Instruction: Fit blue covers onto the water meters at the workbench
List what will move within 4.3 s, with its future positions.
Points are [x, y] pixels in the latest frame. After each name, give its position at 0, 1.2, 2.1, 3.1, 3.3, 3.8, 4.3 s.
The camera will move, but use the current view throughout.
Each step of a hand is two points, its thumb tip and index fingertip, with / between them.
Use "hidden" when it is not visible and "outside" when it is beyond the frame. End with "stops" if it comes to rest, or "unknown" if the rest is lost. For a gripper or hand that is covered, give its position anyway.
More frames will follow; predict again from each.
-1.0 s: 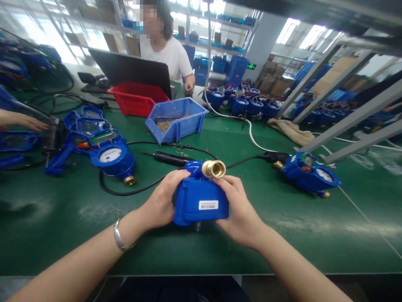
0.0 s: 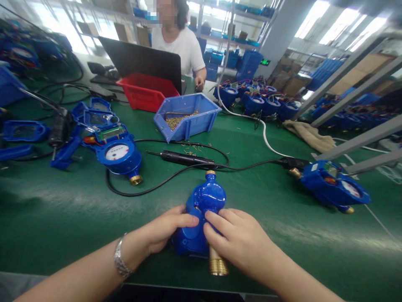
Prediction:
blue water meter with brass pipe ends: [204, 220] [188, 197] [189, 199] [188, 197] stops
left hand: [200, 221]/[201, 213] [179, 197]/[188, 197] [179, 198]/[188, 196] [178, 198]/[188, 195] [178, 198]/[186, 199] stops
right hand: [210, 233]/[205, 228] [225, 153]/[225, 157] [216, 155]/[215, 155] [207, 143]/[208, 142] [219, 161]/[217, 160] [219, 220]/[207, 217] [217, 219]/[206, 216]

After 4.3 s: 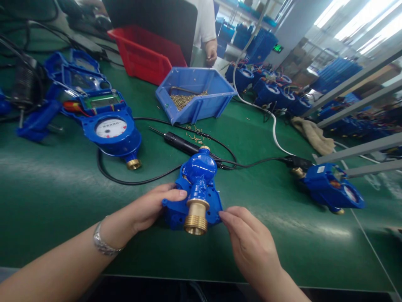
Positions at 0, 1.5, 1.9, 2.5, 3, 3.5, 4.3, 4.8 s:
blue water meter with brass pipe ends: [198, 190] [207, 189] [207, 188] [202, 200] [186, 212] [183, 210] stops
black corded electric screwdriver: [188, 147] [188, 147] [188, 147] [188, 147] [188, 147] [197, 158] [197, 156] [198, 140]
left hand: [189, 193]/[196, 193] [208, 196]/[207, 191] [209, 197]/[207, 188] [194, 207]/[195, 195] [174, 218]/[181, 201] [168, 217]/[179, 204] [151, 190]/[123, 169] [116, 124]/[117, 124]
right hand: [231, 220]/[218, 214] [219, 233]/[213, 236] [218, 224]/[211, 228] [255, 181]/[252, 173] [193, 153]/[195, 146] [237, 168]/[232, 166] [253, 143]/[254, 145] [271, 96]/[272, 98]

